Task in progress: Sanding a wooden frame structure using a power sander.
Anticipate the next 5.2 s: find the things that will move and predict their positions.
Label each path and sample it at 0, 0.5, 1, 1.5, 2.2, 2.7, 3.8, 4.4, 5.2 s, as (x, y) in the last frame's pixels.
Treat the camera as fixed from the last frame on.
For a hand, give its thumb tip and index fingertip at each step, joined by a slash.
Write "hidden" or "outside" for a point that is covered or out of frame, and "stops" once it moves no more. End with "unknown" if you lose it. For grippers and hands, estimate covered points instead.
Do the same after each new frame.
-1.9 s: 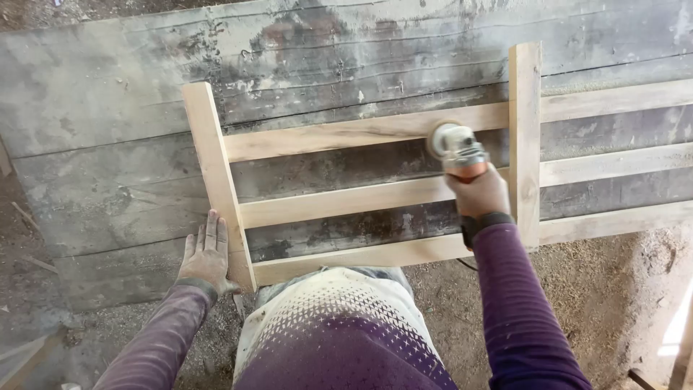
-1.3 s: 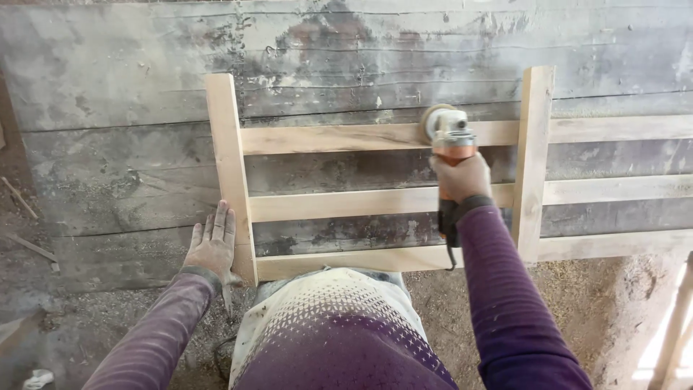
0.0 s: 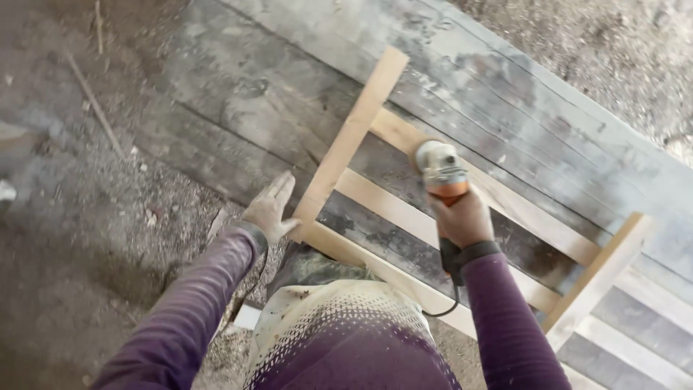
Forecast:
orange and silver corded power sander: (446, 185) (366, 151) (392, 94) (386, 118) (335, 223) (336, 225) (370, 169) (353, 162) (389, 154)
left hand: (299, 223)/(290, 174) (304, 239)/(291, 211) (303, 243)/(290, 208) (301, 241)/(290, 208) (253, 231)/(284, 221) (252, 228)/(286, 222) (292, 235)/(289, 224) stops
right hand: (430, 197)/(443, 189) (355, 167)/(366, 139) (374, 110)/(389, 93) (370, 137)/(384, 124) (332, 243)/(342, 220) (333, 247)/(343, 223) (360, 192)/(368, 168) (344, 185)/(355, 172) (378, 179)/(392, 154)

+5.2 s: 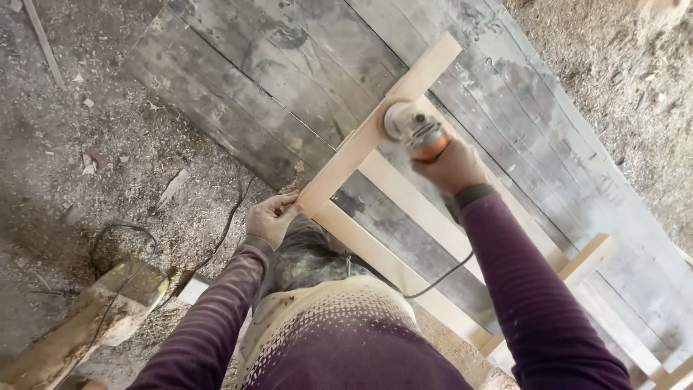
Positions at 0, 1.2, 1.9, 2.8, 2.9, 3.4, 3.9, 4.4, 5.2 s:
orange and silver corded power sander: (427, 142) (360, 195) (462, 190) outside outside outside (614, 327) (603, 312) (617, 353)
left hand: (300, 206)/(297, 195) (243, 182)/(287, 193) (336, 201)/(328, 163) (341, 223)/(335, 170) (348, 230)/(352, 188) (462, 273)/(456, 240) (483, 279)/(478, 250) (477, 278)/(474, 249) (470, 275)/(471, 247)
right hand: (412, 165)/(427, 143) (362, 217)/(376, 203) (445, 204)/(457, 196) outside outside outside/(553, 389) (603, 331)/(607, 331) (593, 316)/(599, 323) (607, 351)/(613, 357)

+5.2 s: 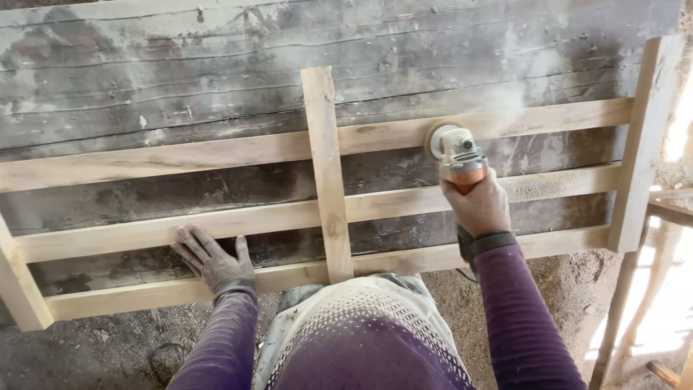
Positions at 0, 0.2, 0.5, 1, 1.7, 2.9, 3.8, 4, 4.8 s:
orange and silver corded power sander: (466, 171) (506, 167) (546, 154) (436, 159) (508, 142) (379, 164) (547, 158) (584, 159) (637, 137)
left hand: (240, 235)/(189, 224) (241, 235)/(188, 224) (241, 234)/(189, 221) (239, 236)/(188, 224) (240, 236)/(189, 224) (240, 236)/(189, 223) (243, 234)/(189, 221) (251, 236)/(201, 224) (349, 207)/(330, 130)
right hand: (446, 182)/(471, 177) (483, 173)/(503, 164) (526, 156)/(532, 149) (421, 169)/(440, 164) (485, 159)/(497, 149) (367, 177)/(392, 166) (523, 175)/(546, 162) (560, 168)/(579, 160) (616, 146)/(614, 143)

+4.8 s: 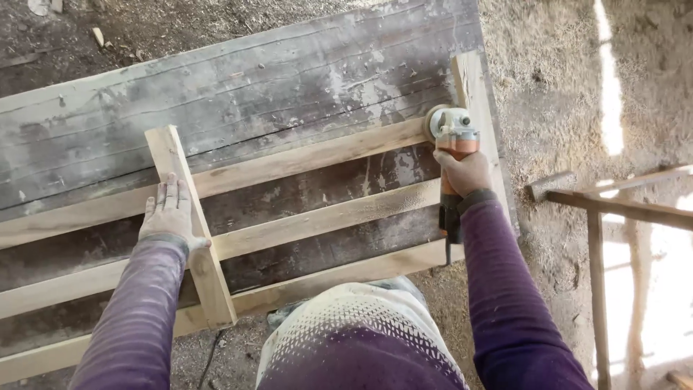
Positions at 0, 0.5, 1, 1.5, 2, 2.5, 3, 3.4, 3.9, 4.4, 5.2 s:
orange and silver corded power sander: (457, 145) (384, 163) (456, 142) (356, 153) (359, 187) (440, 172) (451, 155) (358, 180) (397, 231) (461, 212) (384, 240)
right hand: (439, 156)/(445, 153) (370, 175)/(385, 166) (439, 154)/(448, 150) (347, 172)/(359, 166) (354, 202)/(368, 189) (422, 186)/(438, 177) (433, 165)/(436, 159) (348, 194)/(357, 184) (387, 246)/(407, 234) (445, 220)/(453, 214) (379, 254)/(396, 246)

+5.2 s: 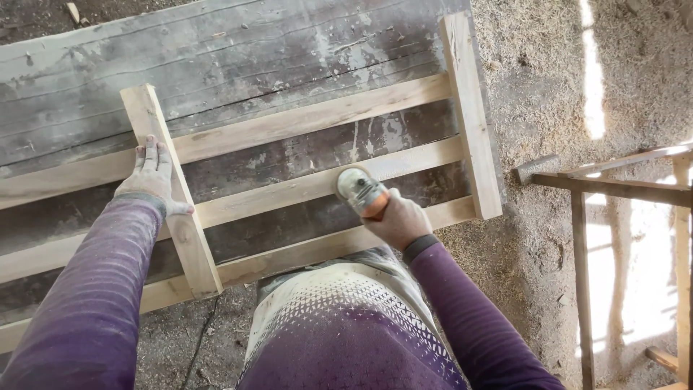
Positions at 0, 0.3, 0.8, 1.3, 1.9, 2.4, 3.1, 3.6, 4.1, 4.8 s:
orange and silver corded power sander: (371, 200) (396, 194) (417, 187) (455, 178) (419, 179) (411, 197) (438, 180) (370, 201) (391, 208) (456, 189)
right hand: (366, 215)/(383, 206) (388, 213)/(406, 199) (404, 203)/(425, 193) (437, 194)/(452, 183) (404, 192)/(420, 184) (402, 210)/(419, 203) (422, 190)/(436, 182) (363, 210)/(381, 205) (385, 221)/(403, 210) (436, 199)/(448, 195)

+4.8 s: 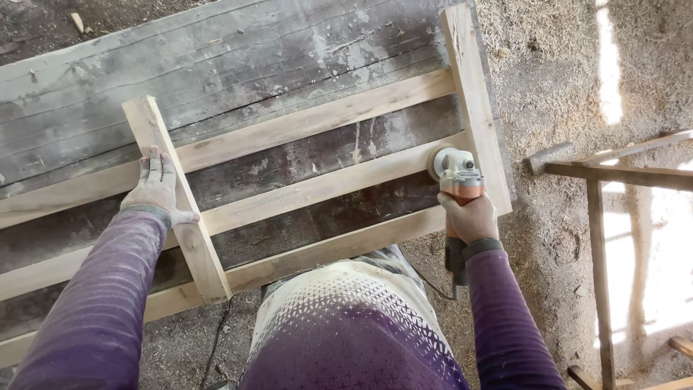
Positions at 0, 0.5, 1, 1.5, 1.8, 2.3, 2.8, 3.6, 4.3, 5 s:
orange and silver corded power sander: (462, 187) (370, 206) (412, 191) (467, 172) (430, 171) (393, 185) (343, 211) (443, 189) (387, 184) (457, 174)
right hand: (442, 198)/(454, 193) (361, 219)/(376, 205) (405, 207)/(424, 197) (446, 185)/(457, 180) (415, 183)/(430, 177) (382, 201)/(404, 195) (347, 225)/(363, 210) (428, 205)/(449, 193) (377, 200)/(394, 192) (437, 187)/(449, 176)

